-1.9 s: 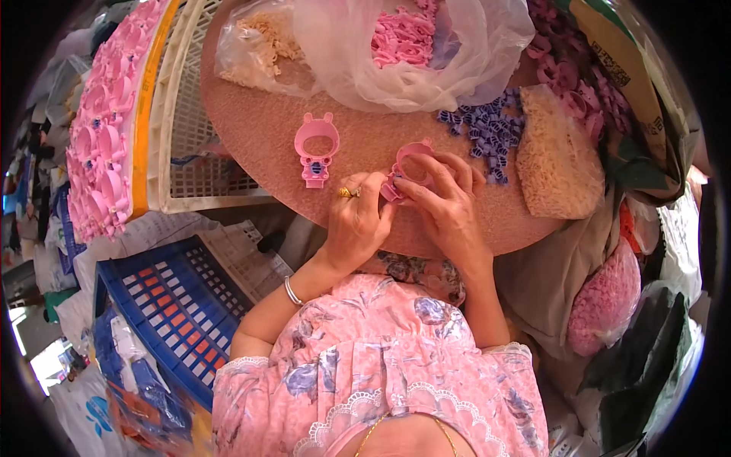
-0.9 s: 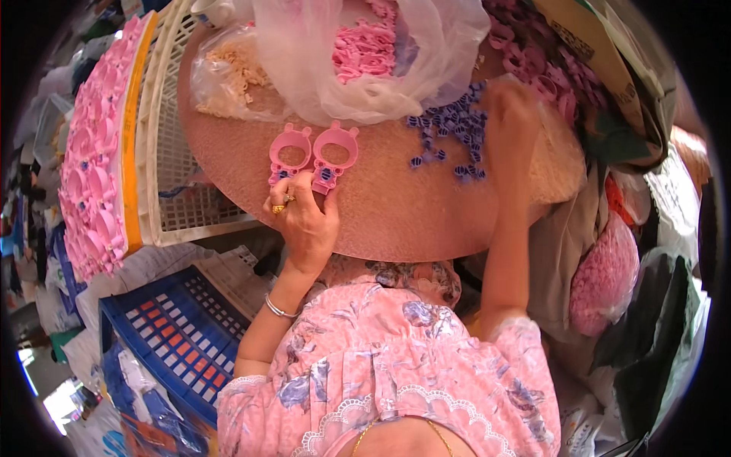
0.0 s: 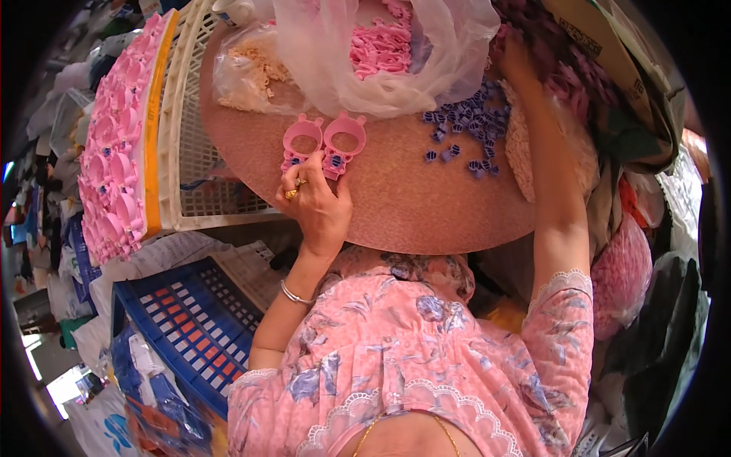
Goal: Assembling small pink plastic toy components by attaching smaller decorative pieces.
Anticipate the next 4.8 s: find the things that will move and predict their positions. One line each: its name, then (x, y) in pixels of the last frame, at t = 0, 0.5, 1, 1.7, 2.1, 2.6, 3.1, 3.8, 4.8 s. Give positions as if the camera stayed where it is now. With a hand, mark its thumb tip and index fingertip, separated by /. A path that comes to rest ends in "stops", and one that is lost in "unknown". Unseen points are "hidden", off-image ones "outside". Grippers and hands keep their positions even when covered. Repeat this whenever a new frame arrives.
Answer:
pink bear-shaped toy frame: (342, 144) (327, 137) stops
pink bear-shaped toy frame: hidden (453, 120) (397, 172) (394, 169) (384, 173) (387, 160) (368, 158) (358, 151) (354, 153)
small blue striped piece: hidden hidden (443, 155) (388, 189) (379, 195) (384, 183) (361, 177) (353, 171) (352, 172)
left hand: (345, 176)/(320, 150) (371, 204)/(347, 185) (407, 232)/(401, 198) (394, 209)/(380, 192) (390, 215)/(372, 202) (394, 202)/(375, 191) (364, 192)/(345, 184) (360, 185)/(341, 170) (405, 209)/(398, 188)
right hand: (494, 39)/(504, 25) (460, 157)/(463, 137) (462, 168)/(456, 150) (405, 196)/(392, 178) (419, 192)/(412, 164) (450, 157)/(470, 132) (475, 51)/(480, 38) (439, 203)/(427, 165) (427, 198)/(427, 174)

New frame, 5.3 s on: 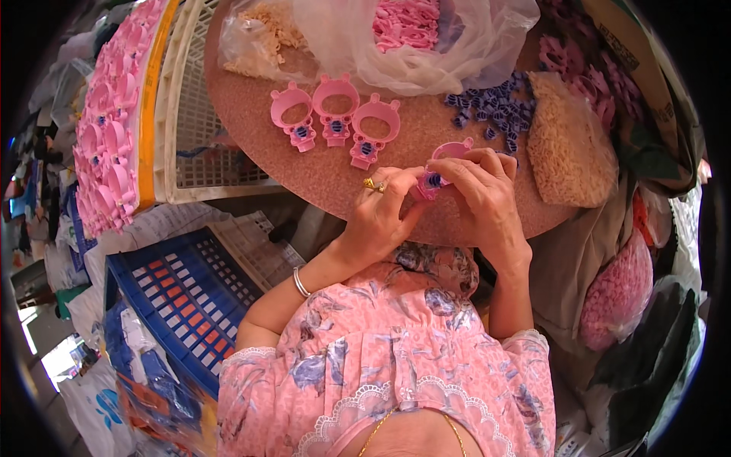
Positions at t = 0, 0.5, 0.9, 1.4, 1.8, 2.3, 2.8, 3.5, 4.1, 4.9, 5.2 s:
pink bear-shaped toy frame: (443, 167) (436, 162) (441, 160) (445, 171) (440, 162) (441, 157) (387, 109) (225, 97) (283, 67) (324, 56) (312, 61)
small blue striped piece: (433, 181) (422, 178) (421, 177) (422, 192) (418, 181) (393, 156) (366, 131) (226, 121) (280, 90) (317, 87) (309, 89)
left hand: (425, 202)/(420, 174) (418, 197)/(417, 172) (414, 197)/(415, 179) (416, 210)/(405, 208) (418, 207)/(406, 185) (398, 196)/(412, 167) (374, 159)/(357, 118) (256, 128)/(208, 126) (309, 105)/(262, 84) (335, 111)/(311, 74) (333, 114)/(298, 78)
right hand: (453, 189)/(437, 166) (518, 154)/(513, 138) (513, 162)/(519, 149) (424, 189)/(502, 135) (454, 167)/(469, 129) (437, 175)/(452, 139) (441, 103)/(441, 84) (290, 69)/(294, 63) (367, 31)/(351, 23) (352, 87)/(327, 76) (347, 81)/(329, 64)

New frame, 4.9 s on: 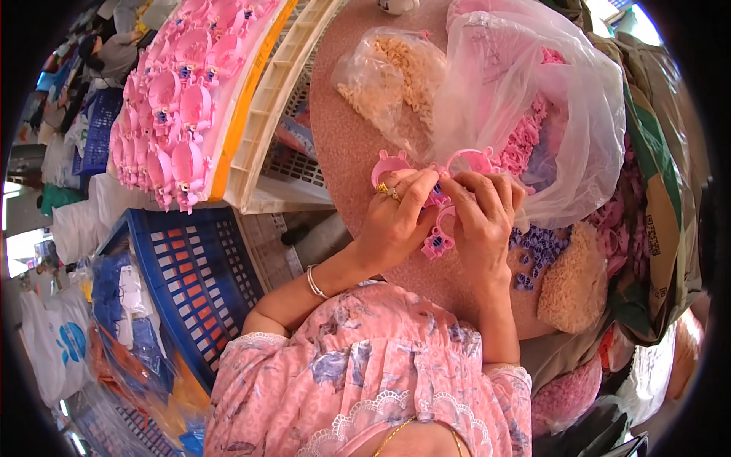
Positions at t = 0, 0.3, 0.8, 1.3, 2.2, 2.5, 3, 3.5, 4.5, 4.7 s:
pink bear-shaped toy frame: (391, 169) (391, 169) (391, 169) (391, 169) (395, 181) (395, 175) (395, 191) (399, 190) (392, 197) (391, 190)
pink bear-shaped toy frame: (460, 171) (453, 175) (371, 155) (344, 138) (350, 139) stops
small blue striped piece: (437, 187) (433, 190) (355, 175) (336, 156) (342, 155) stops
left hand: (432, 203)/(435, 170) (430, 206)/(425, 169) (371, 189)/(336, 162) (352, 169)/(318, 145) (403, 214)/(377, 185) (391, 216)/(372, 191) (395, 220)/(368, 200) (401, 228)/(373, 200) (387, 236)/(373, 230) (389, 226)/(368, 213)
right hand: (458, 195)/(448, 180) (461, 194)/(459, 178) (434, 136)/(424, 131) (428, 127)/(422, 124) (404, 187)/(393, 178) (394, 187)/(390, 176) (415, 194)/(393, 183) (425, 207)/(406, 196) (398, 231)/(389, 217) (401, 205)/(394, 198)

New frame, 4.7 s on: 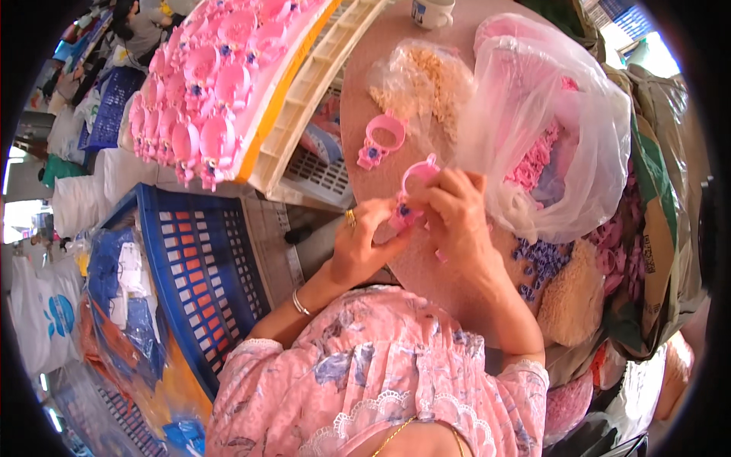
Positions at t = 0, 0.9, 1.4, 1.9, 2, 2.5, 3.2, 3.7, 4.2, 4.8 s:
pink bear-shaped toy frame: (416, 191) (427, 211) (413, 194) (423, 197) (428, 190) (433, 195) (399, 173) stops
left hand: (408, 226)/(393, 210) (423, 236)/(410, 205) (407, 232)/(388, 198) (413, 234)/(405, 217) (416, 229)/(408, 212) (413, 244)/(413, 232) (397, 208)/(380, 190) (397, 206)/(380, 185) (432, 238)/(425, 211) (429, 230)/(429, 200)
right hand: (423, 207)/(418, 199) (444, 225)/(431, 210) (436, 206)/(429, 192) (432, 204)/(444, 221) (430, 197)/(443, 217) (427, 211)/(440, 225) (472, 196)/(476, 192) (557, 232)/(562, 231) (560, 240)/(564, 233) (449, 144)/(443, 133)

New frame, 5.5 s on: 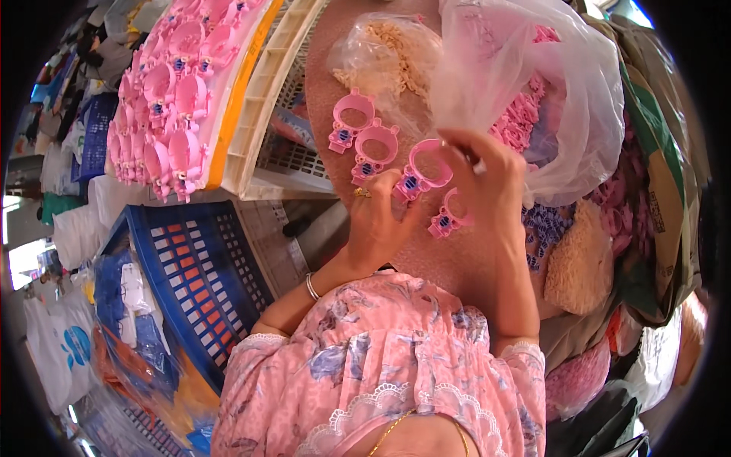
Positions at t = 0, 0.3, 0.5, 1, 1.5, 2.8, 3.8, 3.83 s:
pink bear-shaped toy frame: (425, 169) (440, 171) (441, 174) (437, 178) (424, 203) (411, 163) stops
small blue striped piece: (410, 183) (421, 189) (423, 191) (420, 195) (416, 209) (401, 179) stops
left hand: (418, 198)/(398, 170) (429, 204)/(413, 174) (428, 207)/(417, 177) (425, 214)/(408, 184) (419, 224)/(407, 200) (437, 237)/(442, 208) (433, 234)/(438, 203) (433, 235)/(438, 202)
right hand: (447, 146)/(445, 133) (446, 190)/(437, 177) (445, 194)/(439, 183) (436, 195)/(439, 177) (430, 207)/(424, 192) (441, 95)/(453, 93) (479, 209)/(480, 201) (483, 208)/(482, 201)

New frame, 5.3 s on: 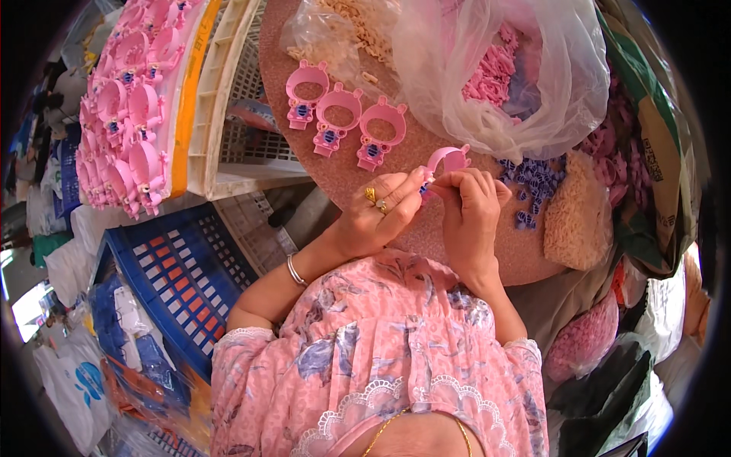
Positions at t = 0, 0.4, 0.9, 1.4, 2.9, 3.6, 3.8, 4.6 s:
pink bear-shaped toy frame: (442, 168) (450, 165) (446, 185) (431, 179) (428, 173) (429, 175) stops
small blue striped piece: (424, 189) (429, 186) (429, 198) (409, 188) (408, 186) (409, 187) (413, 187) (417, 187)
left hand: (418, 203)/(422, 187) (423, 203)/(425, 179) (422, 215)/(425, 189) (403, 198)/(405, 174) (408, 197)/(406, 173) (409, 199)/(408, 173) (410, 199)/(409, 172) (416, 201)/(413, 173)
right hand: (443, 189)/(441, 182) (443, 186)/(438, 166) (447, 200)/(444, 185) (601, 227)/(606, 215) (580, 195)/(591, 188) (574, 183)/(587, 173) (579, 191)/(584, 179) (479, 209)/(480, 197)

